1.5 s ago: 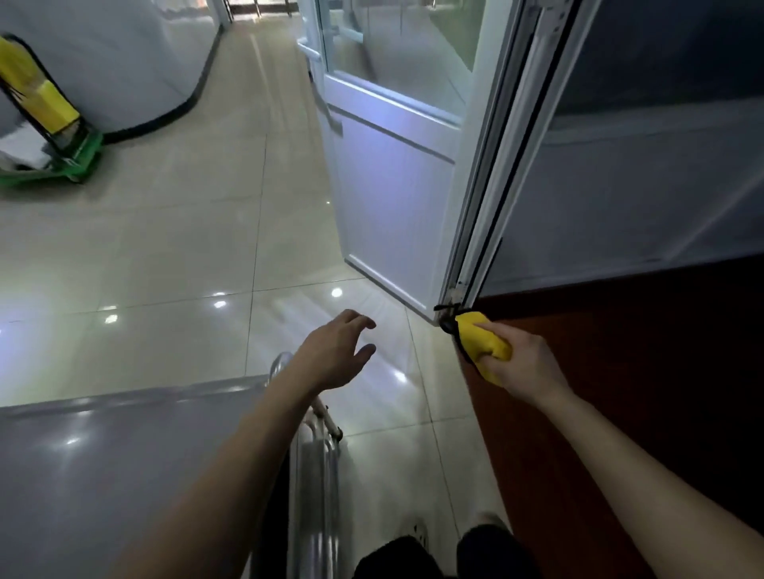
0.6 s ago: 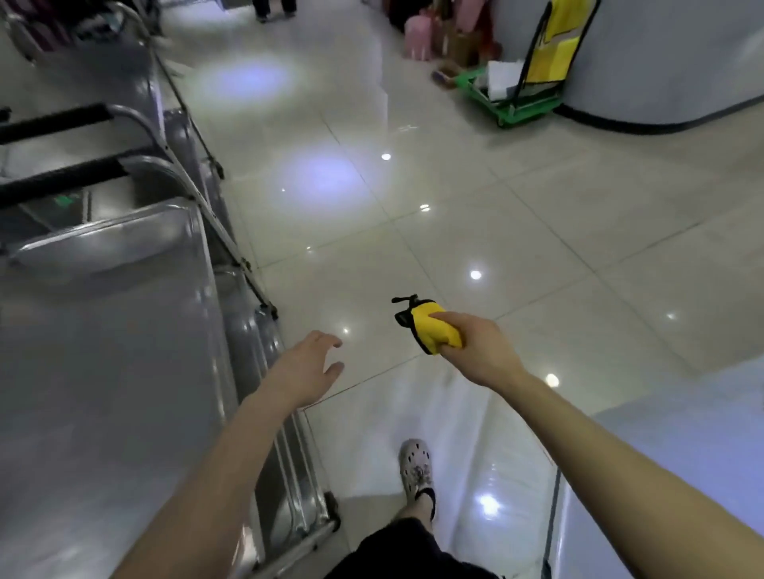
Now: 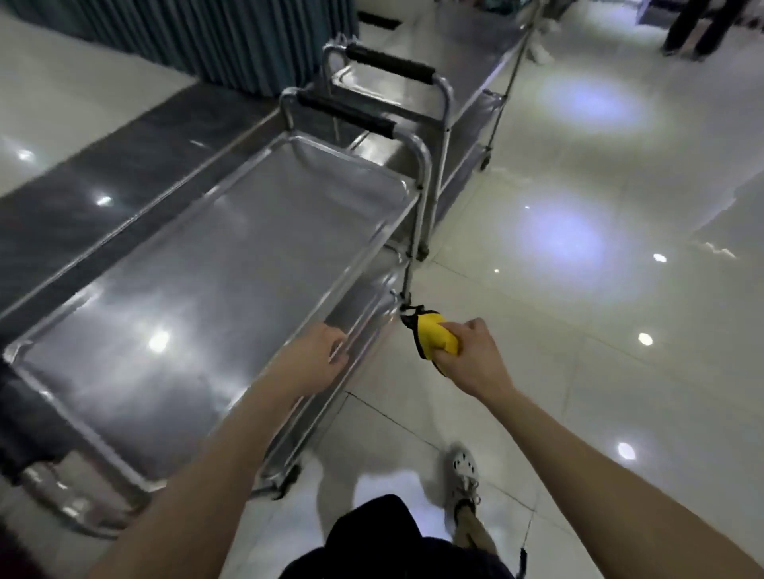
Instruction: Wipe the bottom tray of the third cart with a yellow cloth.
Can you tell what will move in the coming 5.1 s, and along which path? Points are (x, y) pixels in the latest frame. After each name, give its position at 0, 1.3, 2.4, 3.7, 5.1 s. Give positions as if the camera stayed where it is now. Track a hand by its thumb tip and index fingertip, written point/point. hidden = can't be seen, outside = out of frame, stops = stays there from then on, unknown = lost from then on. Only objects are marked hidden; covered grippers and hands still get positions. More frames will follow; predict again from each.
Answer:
yellow cloth with black trim: (433, 335) (329, 453) (293, 433) (260, 442) (275, 443)
left hand: (346, 355)/(343, 341) (324, 473)/(320, 465) (285, 478)/(283, 494) (247, 485)/(257, 490) (251, 484)/(260, 487)
right hand: (435, 355)/(434, 333) (350, 440)/(335, 423) (289, 450)/(276, 433) (255, 473)/(237, 461) (282, 460)/(265, 464)

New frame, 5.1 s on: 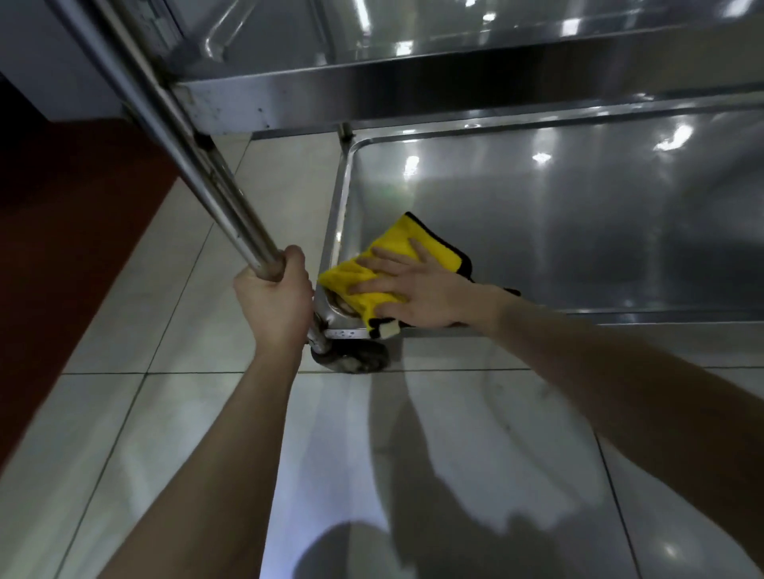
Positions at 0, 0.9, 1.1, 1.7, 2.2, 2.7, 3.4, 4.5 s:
yellow cloth with black trim: (394, 272) (511, 279) (563, 273) (512, 188) (565, 269) (571, 270) outside (634, 194)
left hand: (295, 253)/(298, 273) (428, 314)/(398, 270) (501, 326)/(449, 267) (496, 331)/(455, 269) (513, 329)/(456, 276) (543, 339)/(498, 254) (671, 334)/(588, 236) (698, 335)/(618, 235)
right hand: (374, 306)/(351, 283) (468, 290)/(486, 239) (523, 282)/(536, 233) (471, 193)/(488, 163) (528, 288)/(522, 241) (511, 287)/(521, 241) (704, 271)/(701, 227) (599, 205)/(588, 177)

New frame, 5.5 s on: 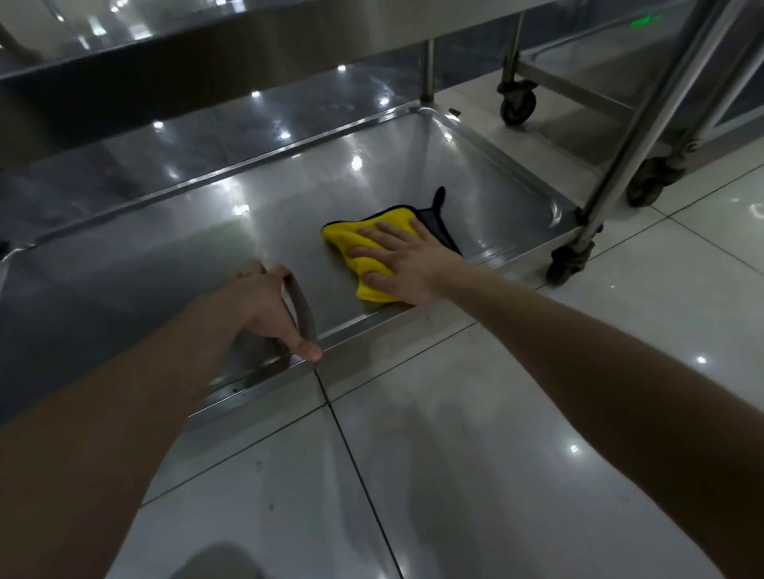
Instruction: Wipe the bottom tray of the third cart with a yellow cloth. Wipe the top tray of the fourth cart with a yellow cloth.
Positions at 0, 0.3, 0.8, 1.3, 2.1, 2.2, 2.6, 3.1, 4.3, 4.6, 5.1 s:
yellow cloth with black trim: (386, 252) (478, 188) (364, 205) (367, 272) (255, 263) (251, 243) (232, 315) (324, 358) hidden hidden hidden
left hand: (332, 360)/(288, 270) (332, 358)/(291, 270) (331, 351)/(292, 265) (331, 352)/(263, 266) (217, 402)/(142, 300) (220, 399)/(137, 302) (224, 396)/(119, 299) (213, 404)/(176, 342) unknown
right hand: (363, 273)/(350, 242) (440, 202)/(439, 177) (328, 222)/(325, 196) (333, 289)/(326, 236) (214, 294)/(211, 243) (203, 273)/(208, 219) (193, 365)/(183, 309) (306, 374)/(274, 298) unknown

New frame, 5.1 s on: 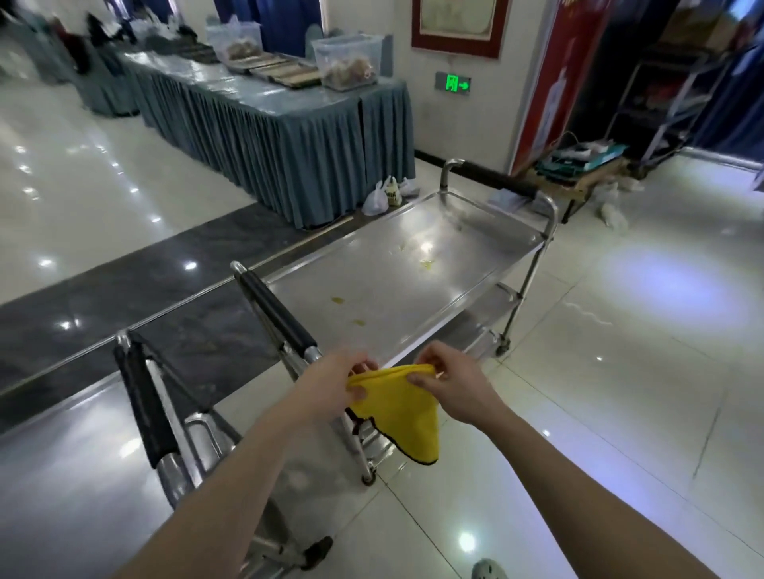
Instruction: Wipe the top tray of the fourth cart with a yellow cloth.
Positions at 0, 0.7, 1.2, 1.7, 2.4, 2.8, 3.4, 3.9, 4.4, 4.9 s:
yellow cloth with black trim: (398, 408) (389, 359) (374, 343) (361, 320) (294, 296) (337, 350) (389, 309) (304, 280) (326, 333) (420, 297)
left hand: (362, 391)/(375, 372) (354, 340)/(353, 328) (305, 302)/(283, 285) (283, 307)/(264, 284) (281, 309)/(261, 286) (280, 309)/(260, 286) (281, 321)/(260, 289) (279, 318)/(258, 290) (277, 314)/(256, 287) (288, 304)/(281, 289)
right hand: (408, 375)/(419, 370) (400, 326)/(396, 324) (358, 349)/(360, 325) (341, 329)/(336, 307) (273, 306)/(269, 290) (313, 366)/(305, 340) (372, 316)/(366, 295) (284, 288)/(280, 272) (306, 347)/(294, 326) (410, 301)/(399, 284)

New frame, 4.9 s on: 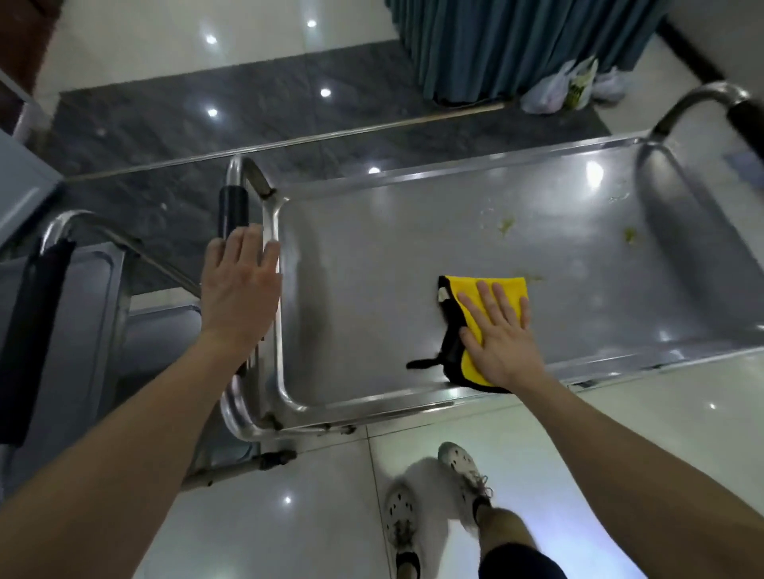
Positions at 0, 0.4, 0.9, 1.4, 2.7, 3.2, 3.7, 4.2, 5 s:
yellow cloth with black trim: (483, 332) (483, 334) (523, 248) (440, 205) (585, 327) (601, 326) (672, 227) (601, 167) (630, 289)
left hand: (267, 271)/(264, 244) (439, 322)/(421, 242) (439, 328)/(417, 250) (433, 326)/(395, 250) (442, 316)/(436, 269) (565, 304)/(548, 268) (575, 314)/(541, 250) (568, 301)/(541, 235) (564, 318)/(534, 251)
right hand: (464, 329)/(466, 292) (451, 335)/(464, 293) (497, 252)/(501, 217) (415, 212)/(413, 183) (560, 322)/(569, 285) (589, 329)/(582, 292) (644, 223)/(651, 195) (575, 165)/(577, 140) (615, 294)/(612, 257)

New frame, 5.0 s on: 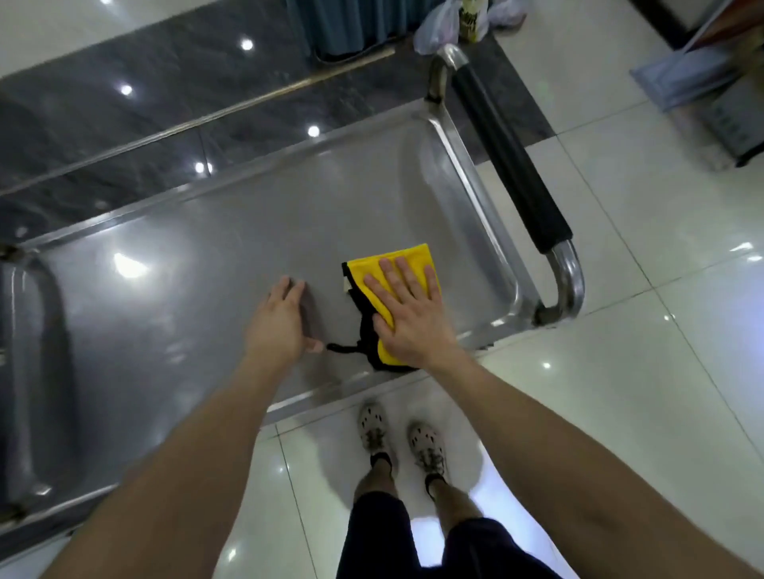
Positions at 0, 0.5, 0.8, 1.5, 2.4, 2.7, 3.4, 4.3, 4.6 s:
yellow cloth with black trim: (393, 307) (424, 198) (378, 161) (368, 323) (338, 233) (293, 194) (295, 319) (243, 360) (185, 413)
left hand: (323, 351)/(295, 279) (326, 339)/(299, 269) (328, 330)/(300, 258) (318, 351)/(276, 285) (245, 352)/(216, 265) (248, 346)/(219, 261) (236, 347)/(185, 300) (162, 466)/(115, 406) (26, 468)/(7, 429)
right hand: (378, 315)/(372, 274) (391, 197)/(404, 161) (342, 167)/(351, 132) (340, 339)/(331, 295) (305, 234)/(318, 195) (255, 201)/(266, 165) (264, 333)/(261, 287) (212, 392)/(205, 336) (156, 449)/(146, 395)

